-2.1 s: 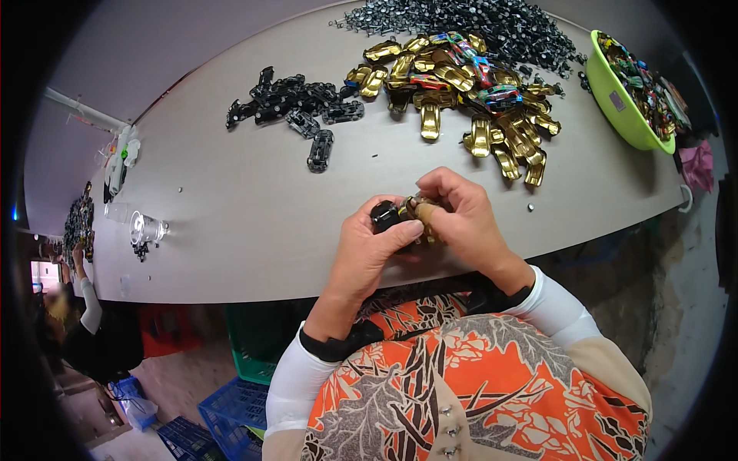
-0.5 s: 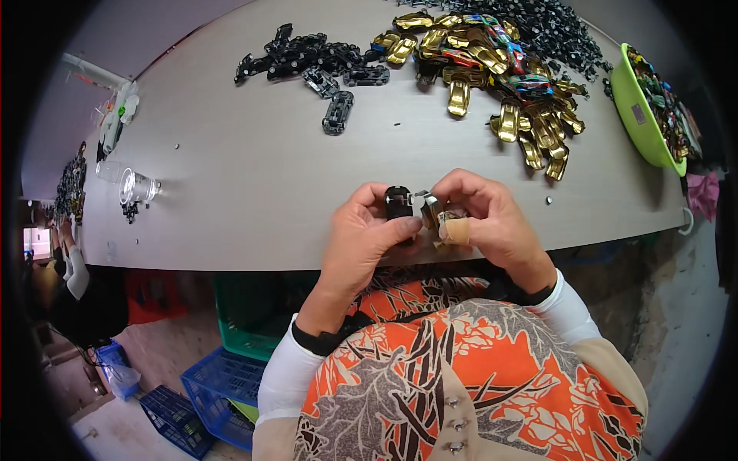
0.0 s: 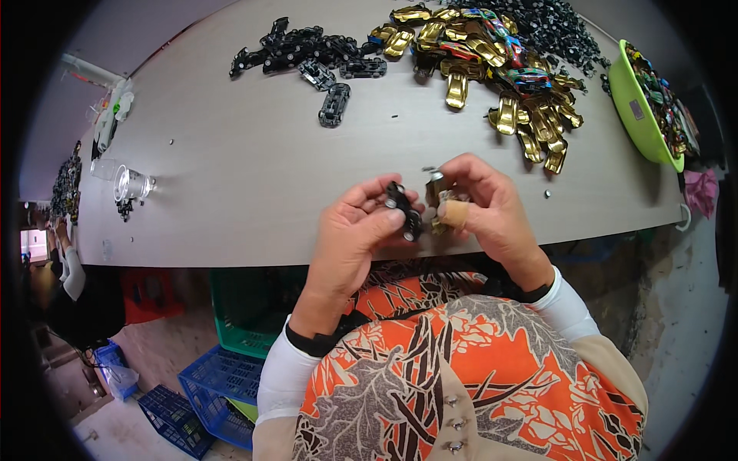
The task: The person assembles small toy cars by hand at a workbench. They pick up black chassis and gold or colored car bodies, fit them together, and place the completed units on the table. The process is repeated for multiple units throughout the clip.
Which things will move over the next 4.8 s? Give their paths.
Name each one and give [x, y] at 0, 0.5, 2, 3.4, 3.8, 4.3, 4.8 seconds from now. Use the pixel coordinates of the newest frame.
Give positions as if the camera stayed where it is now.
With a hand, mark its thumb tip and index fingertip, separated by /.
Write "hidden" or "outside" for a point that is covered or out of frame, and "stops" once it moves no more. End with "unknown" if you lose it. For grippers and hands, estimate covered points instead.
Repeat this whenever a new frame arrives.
black toy car chassis: [404, 211] [399, 207] [411, 236] [395, 224] [404, 244] [388, 264] hidden
gold toy car body with printed top: [436, 201] [428, 198] [423, 227] [397, 213] [415, 237] [395, 258] hidden
small metal hand tool: [451, 197] [443, 204] [451, 226] [450, 219] [435, 243] [414, 257] [440, 196]
left hand: [398, 212]/[399, 179] [393, 210]/[392, 176] [421, 249]/[420, 226] [409, 223]/[416, 208] [422, 252]/[424, 241] [402, 273]/[403, 256] [295, 270]/[284, 247]
right hand: [437, 211]/[435, 180] [429, 215]/[432, 186] [450, 235]/[447, 234] [450, 229]/[444, 222] [438, 246]/[434, 240] [411, 264]/[405, 255] [468, 106]/[453, 94]

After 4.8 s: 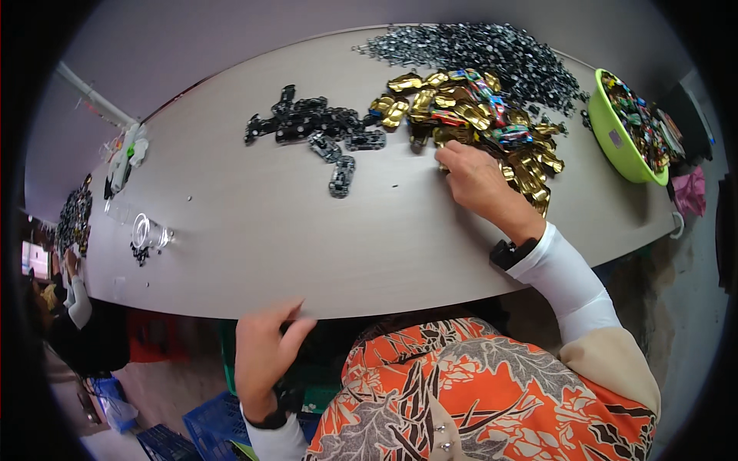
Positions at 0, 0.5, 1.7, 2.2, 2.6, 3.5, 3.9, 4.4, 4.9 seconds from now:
black toy car chassis: [341, 176] [341, 176] hidden hidden hidden [402, 242] [399, 247] [402, 250] [399, 258]
gold toy car body with blue, purple and red top: [445, 159] [419, 220] [386, 208] [361, 256] [358, 251] [413, 240] [425, 236] [414, 248] [413, 270]
small metal hand tool: [435, 254] [451, 208] [405, 205] [388, 253] [386, 250] [436, 240] [444, 237] hidden hidden
left hand: [311, 324]/[300, 304] [340, 190]/[328, 179] [477, 291]/[484, 277] [498, 288]/[501, 291] [493, 288]/[505, 278] [402, 246]/[409, 225] [398, 258]/[395, 225] [404, 257]/[402, 224] [390, 253]/[405, 237]
right hand: [456, 168]/[443, 159] [445, 216]/[445, 206] [394, 229]/[386, 189] [374, 282]/[363, 243] [373, 277]/[363, 237] [421, 256]/[414, 237] [427, 252]/[424, 228] [430, 253]/[423, 236] [436, 267]/[419, 253]

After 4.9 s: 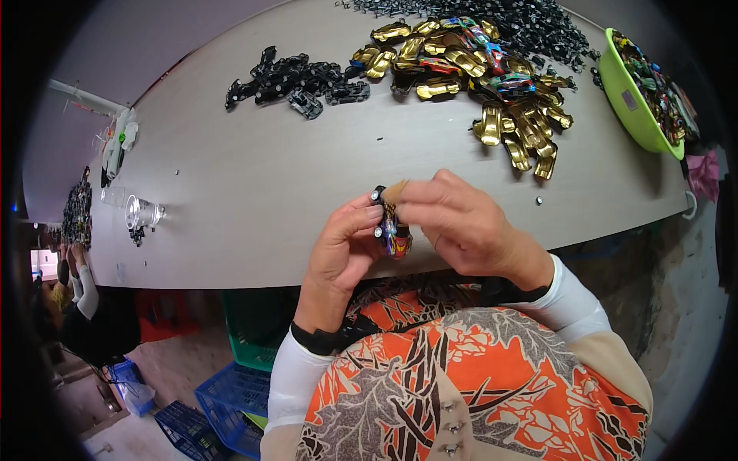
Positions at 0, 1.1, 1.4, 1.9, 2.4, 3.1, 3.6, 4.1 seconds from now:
black toy car chassis: [383, 217] [402, 221] [402, 191] [394, 206] [389, 204] [400, 210] [405, 212] [401, 223]
gold toy car body with blue, purple and red top: [395, 230] [418, 184] [416, 193] [427, 192] [426, 190] [412, 202] [410, 205] [412, 216]
left hand: [374, 212]/[393, 194] [383, 194]/[397, 183] [398, 203]/[397, 187] [393, 210]/[390, 177] [388, 209]/[383, 174] [402, 219]/[395, 184] [405, 222]/[401, 184] [411, 235]/[410, 204]
right hand: [424, 227]/[401, 211] [426, 204]/[422, 171] [424, 210]/[418, 185] [430, 202]/[431, 180] [428, 206]/[433, 184] [423, 221]/[417, 193] [417, 228]/[408, 199] [431, 221]/[431, 211]

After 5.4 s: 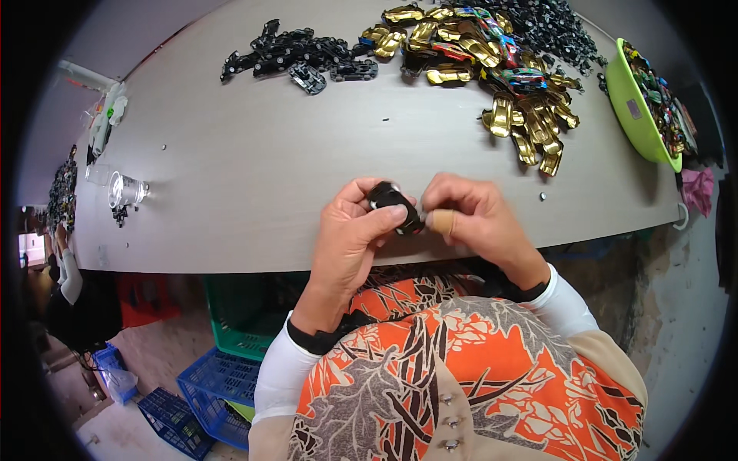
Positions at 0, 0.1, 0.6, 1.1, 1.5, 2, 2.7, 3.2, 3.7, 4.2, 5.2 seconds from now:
black toy car chassis: [395, 209] [394, 206] [403, 239] [355, 285] hidden hidden hidden hidden hidden hidden hidden
gold toy car body with blue, purple and red top: [402, 203] [402, 202] [412, 232] [363, 282] hidden hidden hidden hidden hidden hidden hidden
black toy car chassis: [307, 78] [307, 78] [307, 78] [307, 78] [307, 78] [310, 96] [363, 182] [421, 171] [394, 183] [406, 198] [394, 199]
gold toy car body with yellow patterned top: [449, 75] [449, 75] [449, 75] [449, 75] [442, 89] [438, 159] [449, 152] [443, 147] [434, 153] [412, 185] [438, 189]
small metal hand tool: [429, 214] [436, 218] [434, 231] [444, 194] [451, 169] [458, 142] [486, 141] [466, 142] [449, 158] [435, 195] [455, 196]
left hand: [402, 211]/[395, 189] [400, 202]/[400, 184] [418, 244]/[421, 234] [361, 292]/[361, 277] [273, 252]/[268, 227] [297, 102]/[300, 91] [360, 172]/[358, 164] [422, 165]/[417, 157] [384, 181]/[387, 167] [401, 200]/[398, 182] [391, 206]/[387, 165]
right hand: [432, 219]/[430, 217] [430, 223]/[431, 221] [431, 236]/[430, 231] [397, 245]/[388, 234] [452, 102]/[439, 91] [462, 150]/[451, 135] [486, 146]/[483, 135] [458, 145]/[467, 139] [439, 167]/[437, 143] [420, 208]/[416, 186] [435, 208]/[442, 170]

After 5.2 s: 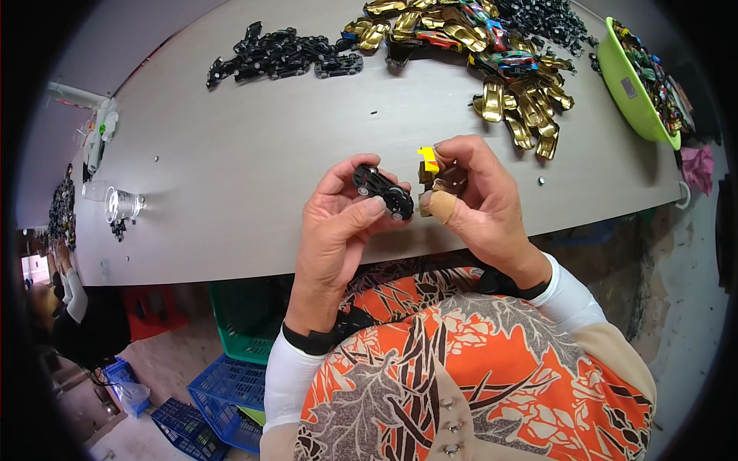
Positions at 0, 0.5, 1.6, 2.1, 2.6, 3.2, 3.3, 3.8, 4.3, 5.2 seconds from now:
black toy car chassis: [384, 192] [390, 193] [408, 207] [396, 223] [395, 239] [382, 219] [383, 219] [398, 240] [387, 252] hidden
gold toy car body with yellow patterned top: [428, 179] [419, 181] [414, 196] [409, 214] [406, 230] [393, 216] [392, 219] [405, 232] [395, 245] hidden
small metal hand tool: [447, 184] [438, 188] [431, 208] [427, 216] [424, 234] [422, 229] [420, 234] [434, 224] [416, 240] [425, 101]
left hand: [382, 200]/[375, 157] [391, 202]/[384, 159] [409, 221]/[411, 178] [407, 237]/[402, 209] [413, 245]/[409, 231] [384, 221]/[372, 202] [384, 214]/[377, 194] [410, 247]/[409, 228] [403, 258]/[399, 245] [317, 94]/[322, 77]
right hand: [427, 199]/[432, 158] [420, 203]/[425, 166] [418, 219]/[414, 196] [424, 228]/[422, 222] [423, 237]/[420, 232] [424, 234]/[410, 221] [420, 239]/[409, 226] [438, 230]/[435, 229] [411, 250]/[408, 239] [420, 107]/[423, 100]

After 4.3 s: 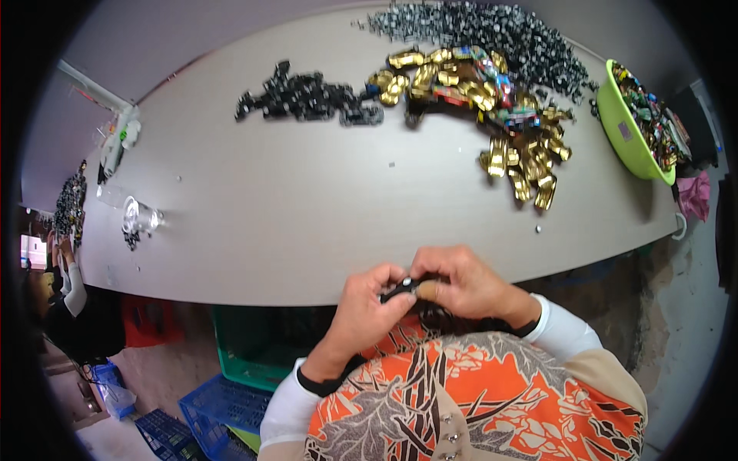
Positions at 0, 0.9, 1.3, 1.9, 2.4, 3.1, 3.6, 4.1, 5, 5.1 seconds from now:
black toy car chassis: [361, 115] [361, 115] [354, 147] [369, 217] [379, 235] [385, 232] [390, 243] [397, 246] [402, 253] [403, 252]
gold toy car body with blue, purple and red top: hidden [420, 170] [426, 206] [408, 220] [403, 225] [396, 234] [428, 226] [424, 234] [406, 246] [409, 244]
black toy car chassis: hidden hidden [298, 153] [269, 167] stops
small metal hand tool: [423, 281] [438, 157] [463, 176] [442, 217] [441, 204] [430, 236] [446, 225] [442, 232] [427, 249] [429, 249]
left hand: [410, 297]/[407, 285] [341, 142]/[346, 126] [340, 147]/[342, 144] [378, 216]/[370, 205] [392, 224]/[389, 213] [388, 229]/[395, 204] [392, 240]/[391, 214] [396, 248]/[394, 214] [412, 262]/[404, 226] [415, 260]/[406, 223]
right hand: [418, 290]/[416, 280] [433, 162]/[435, 155] [462, 178]/[459, 170] [425, 229]/[421, 213] [433, 224]/[434, 197] [414, 247]/[408, 221] [433, 236]/[431, 214] [427, 250]/[431, 224] [414, 267]/[408, 244] [415, 265]/[413, 245]

